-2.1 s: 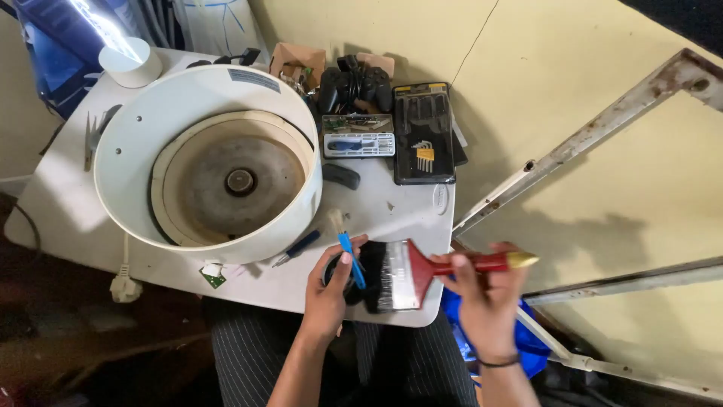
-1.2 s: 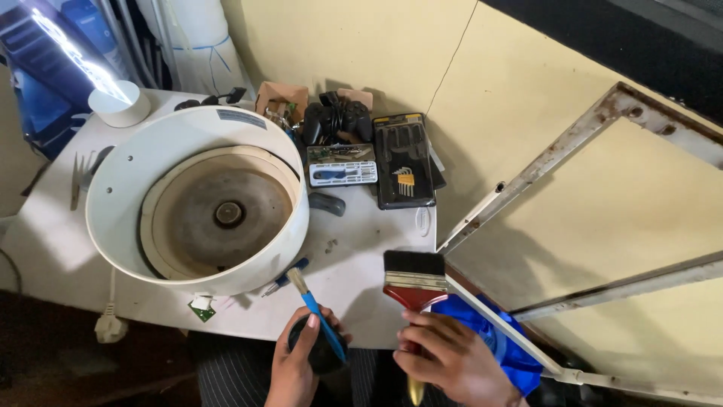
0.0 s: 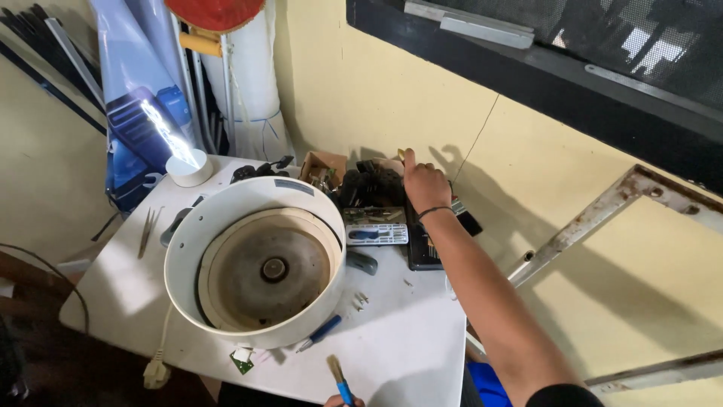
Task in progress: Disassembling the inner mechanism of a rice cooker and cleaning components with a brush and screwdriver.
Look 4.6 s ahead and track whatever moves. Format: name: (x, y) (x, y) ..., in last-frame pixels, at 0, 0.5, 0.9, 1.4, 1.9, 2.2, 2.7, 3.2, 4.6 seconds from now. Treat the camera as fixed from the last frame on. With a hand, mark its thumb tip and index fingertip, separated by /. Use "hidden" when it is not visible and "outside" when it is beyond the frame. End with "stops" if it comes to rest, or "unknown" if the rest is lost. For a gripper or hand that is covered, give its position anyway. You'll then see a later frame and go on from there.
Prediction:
wide red paintbrush: (445, 203) (433, 212) stops
thin blue brush: (345, 392) (387, 349) (449, 372) (486, 406) outside outside outside outside (526, 376)
gray oval plastic switch cover: (361, 400) (377, 379) (408, 399) (392, 398) (410, 396) (407, 391) (403, 387) (383, 393) (446, 389)
left hand: (358, 376)/(369, 382) (383, 338)/(397, 351) (410, 368)/(423, 375) outside/(393, 365) outside/(416, 363) outside/(415, 360) (385, 402)/(416, 359) (345, 379)/(392, 357) outside/(429, 400)
right hand: (410, 175)/(411, 156) (401, 234)/(397, 231) (456, 365)/(444, 365) outside/(482, 391) outside outside outside outside (484, 370)/(474, 335)

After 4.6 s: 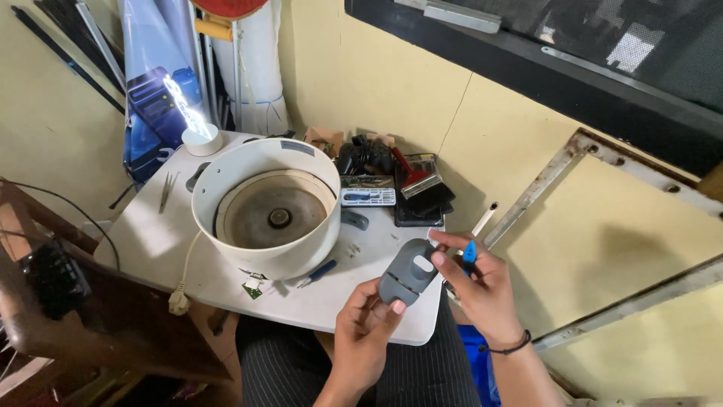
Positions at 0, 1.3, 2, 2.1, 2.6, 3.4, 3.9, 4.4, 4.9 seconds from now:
thin blue brush: (468, 260) (456, 298) (463, 319) (466, 319) (464, 322) (469, 290) (439, 322) (473, 298) (462, 297)
gray oval plastic switch cover: (409, 272) (424, 296) (428, 306) (429, 307) (426, 308) (368, 262) (375, 263) (364, 266) (369, 270)
left hand: (400, 305)/(396, 283) (419, 327)/(414, 330) (419, 335)/(412, 343) (422, 337)/(413, 345) (419, 335)/(414, 337) (382, 294)/(380, 290) (389, 302)/(386, 299) (377, 299)/(375, 297) (378, 302)/(378, 297)
right hand: (437, 256)/(432, 237) (407, 340)/(420, 245) (414, 344)/(419, 259) (419, 347)/(422, 262) (407, 350)/(417, 262) (466, 308)/(464, 298) (438, 326)/(441, 317) (471, 300)/(476, 293) (461, 300)/(463, 294)

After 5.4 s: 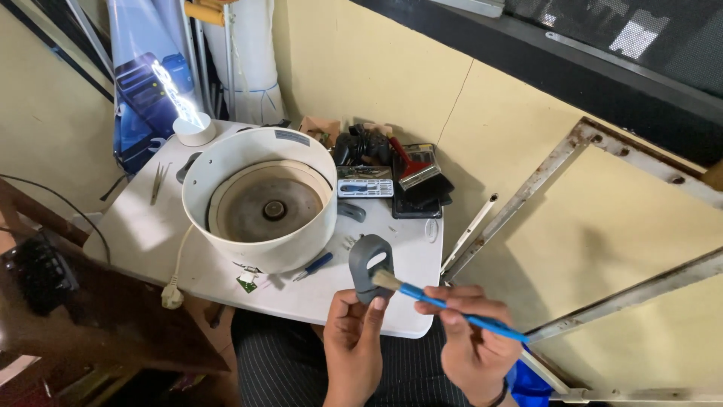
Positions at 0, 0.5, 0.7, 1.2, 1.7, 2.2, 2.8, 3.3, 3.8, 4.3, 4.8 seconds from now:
thin blue brush: (450, 309) (421, 323) (464, 262) (458, 309) (456, 241) (444, 255) (406, 269) stops
gray oval plastic switch cover: (372, 268) (379, 270) (368, 270) (405, 292) (413, 239) (418, 235) stops
small dark blue screwdriver: (314, 266) (314, 266) (314, 266) (314, 266) (314, 266) (314, 266) (314, 266) (359, 286) (382, 279) stops
left hand: (381, 300)/(379, 297) (386, 306)/(383, 289) (372, 301)/(373, 296) (409, 314)/(402, 313) (351, 297)/(368, 326) (350, 292)/(368, 317) (314, 277)/(310, 264) (340, 297)/(339, 286) (248, 298)/(232, 288) (256, 283)/(243, 277) (249, 277)/(242, 266)
right hand: (448, 311)/(452, 303) (421, 328)/(424, 320) (457, 264)/(460, 261) (425, 306)/(454, 310) (430, 244)/(450, 248) (421, 249)/(440, 258) (398, 275)/(392, 256) (364, 293)/(367, 268) (390, 270)/(382, 270) stops

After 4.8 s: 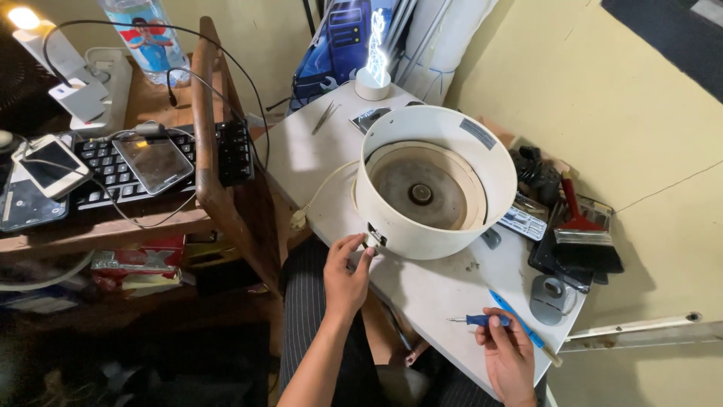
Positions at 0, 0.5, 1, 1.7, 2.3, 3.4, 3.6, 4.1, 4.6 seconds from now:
small green circuit board: (369, 243) (371, 244) (385, 243) stops
left hand: (370, 249)/(366, 234) (362, 243)/(368, 226) (370, 215)/(415, 199) (375, 229)/(410, 204) (373, 219)/(410, 203) (388, 216)/(404, 209) (394, 219)/(407, 209) (391, 213)/(409, 208) (386, 219)/(409, 207)

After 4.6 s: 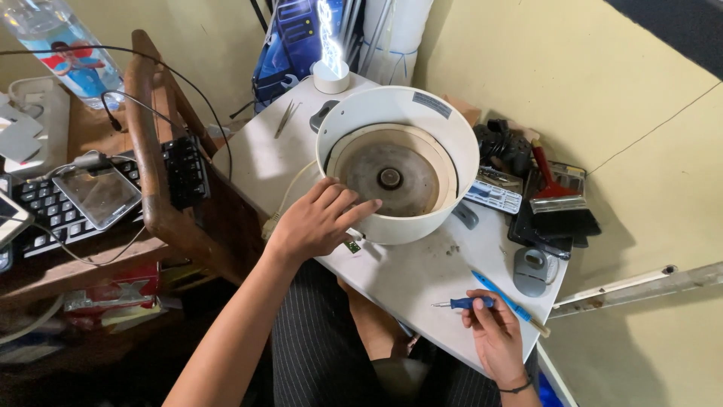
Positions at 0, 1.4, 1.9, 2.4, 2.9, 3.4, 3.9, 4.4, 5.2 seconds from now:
small dark blue screwdriver: (467, 303) (468, 303) (465, 304) (466, 305) (491, 336) (465, 246) (438, 237) (429, 264) (452, 237)
white rice cooker body: (396, 165) (396, 165) (396, 165) (392, 167) (380, 184) (380, 184) (380, 184) (380, 184) (363, 195)
left hand: (356, 216)/(376, 202) (347, 249)/(327, 227) (369, 251)/(328, 224) (400, 233)/(386, 222) (384, 258)/(360, 222) (375, 292)/(363, 285) (379, 290)/(373, 277) (393, 311)/(400, 273) (382, 306)/(376, 302)
right hand: (480, 302)/(470, 296) (482, 303)/(472, 296) (479, 302)/(469, 296) (480, 302)/(469, 298) (502, 305)/(489, 320) (443, 232)/(447, 247) (426, 239)/(430, 240) (419, 258)/(430, 270) (440, 238)/(440, 245)

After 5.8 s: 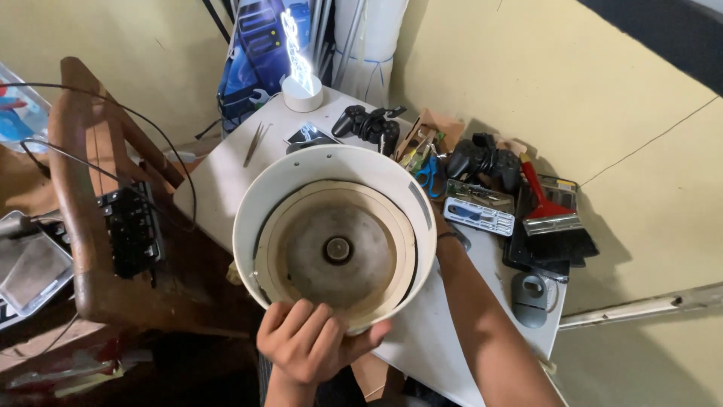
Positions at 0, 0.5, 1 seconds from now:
white rice cooker body: (334, 240) (294, 258) (318, 300)
left hand: (392, 327)/(330, 349) (242, 351)/(245, 395) (244, 391)/outside
right hand: (416, 220)/(417, 226) (386, 204)/(390, 206) (364, 176)/(382, 173)

